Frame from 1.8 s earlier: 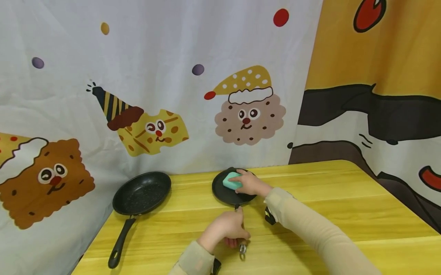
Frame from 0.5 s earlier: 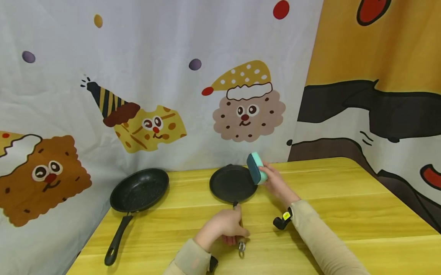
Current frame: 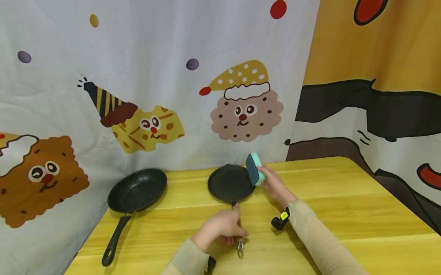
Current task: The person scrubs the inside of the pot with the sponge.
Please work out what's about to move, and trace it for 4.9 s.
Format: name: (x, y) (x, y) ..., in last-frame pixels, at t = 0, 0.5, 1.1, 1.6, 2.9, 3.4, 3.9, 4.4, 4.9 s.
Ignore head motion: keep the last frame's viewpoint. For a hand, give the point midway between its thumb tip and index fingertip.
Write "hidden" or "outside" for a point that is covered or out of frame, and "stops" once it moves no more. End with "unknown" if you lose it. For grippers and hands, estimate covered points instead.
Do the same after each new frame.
teal scrub sponge: (255, 170) (261, 168) (278, 165) (292, 163) (302, 162) (301, 161) (288, 157) (256, 150) (215, 152)
flat black griddle pan with wooden handle: (232, 186) (238, 186) (252, 185) (266, 183) (276, 180) stops
left hand: (244, 220) (251, 220) (268, 219) (284, 215) (302, 211) (296, 203) (258, 213) (179, 207) (117, 213)
right hand: (260, 165) (265, 166) (284, 162) (299, 160) (310, 158) (309, 157) (295, 152) (260, 144) (216, 146)

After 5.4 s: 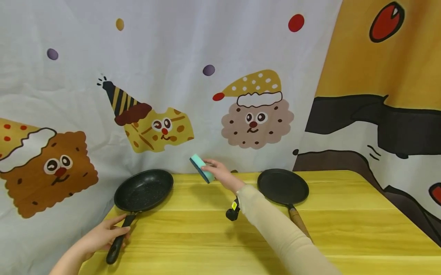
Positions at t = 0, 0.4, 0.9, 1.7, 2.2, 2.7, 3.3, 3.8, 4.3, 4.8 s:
teal scrub sponge: (202, 168) (196, 171) (181, 179) (184, 183) (203, 187) (228, 182) (241, 176) (240, 176) (235, 183) (239, 189)
black speckled frying pan with black handle: (143, 192) (147, 192) (157, 194) (170, 196) (191, 195) (217, 191) (229, 188) stops
left hand: (126, 223) (131, 225) (143, 227) (162, 229) (187, 228) (216, 223) (233, 229) (237, 222) stops
right hand: (203, 163) (197, 167) (181, 174) (183, 179) (200, 183) (228, 179) (242, 173) (240, 174) (234, 180) (237, 187)

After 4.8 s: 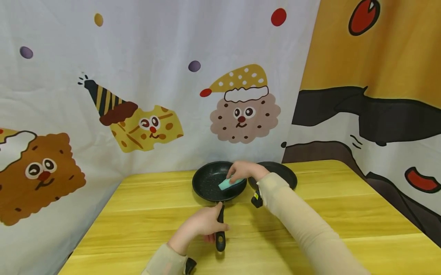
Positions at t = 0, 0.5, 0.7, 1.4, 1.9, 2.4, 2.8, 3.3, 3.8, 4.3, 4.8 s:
teal scrub sponge: (230, 183) (233, 187) (235, 188) (233, 191) (221, 193) (215, 191) (209, 189) (205, 185) (205, 184) (206, 181) (209, 174)
right hand: (228, 182) (232, 188) (232, 190) (226, 194) (215, 192) (208, 188) (202, 186) (199, 181) (200, 179) (199, 175) (206, 170)

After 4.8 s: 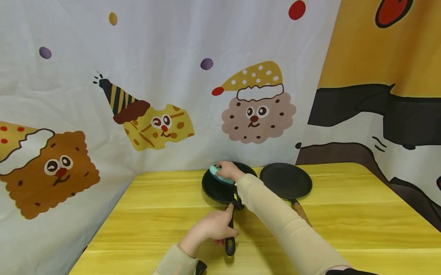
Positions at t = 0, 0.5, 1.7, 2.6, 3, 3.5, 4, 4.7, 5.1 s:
teal scrub sponge: (220, 174) (222, 175) (230, 168) (239, 175) (241, 174) (245, 180) (248, 185) (251, 192) (247, 195)
right hand: (216, 170) (222, 175) (235, 178) (243, 179) (244, 182) (247, 184) (251, 188) (248, 196) (247, 195)

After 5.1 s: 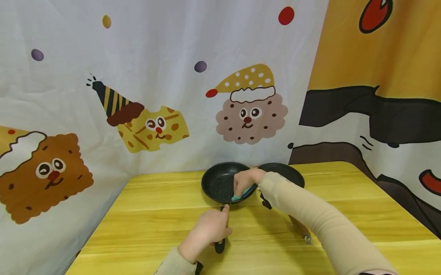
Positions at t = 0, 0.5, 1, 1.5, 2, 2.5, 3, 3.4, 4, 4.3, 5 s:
teal scrub sponge: (242, 194) (240, 194) (235, 195) (227, 195) (224, 196) (221, 195) (214, 192) (211, 189) (211, 188) (210, 186) (211, 183)
right hand: (242, 194) (233, 201) (226, 200) (216, 198) (213, 198) (211, 196) (204, 191) (201, 187) (201, 186) (202, 185) (203, 182)

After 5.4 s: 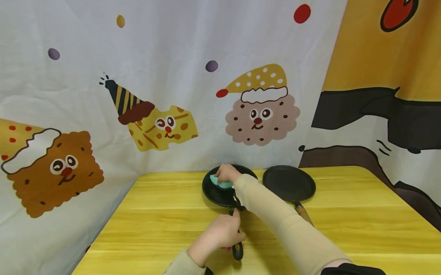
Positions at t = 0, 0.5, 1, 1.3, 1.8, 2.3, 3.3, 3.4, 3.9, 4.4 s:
teal scrub sponge: (221, 182) (226, 182) (231, 180) (233, 180) (236, 183) (238, 188) (236, 195) (234, 195) (228, 197) (224, 196)
right hand: (216, 181) (222, 182) (228, 182) (231, 182) (234, 185) (235, 191) (234, 198) (234, 199) (228, 200) (221, 199)

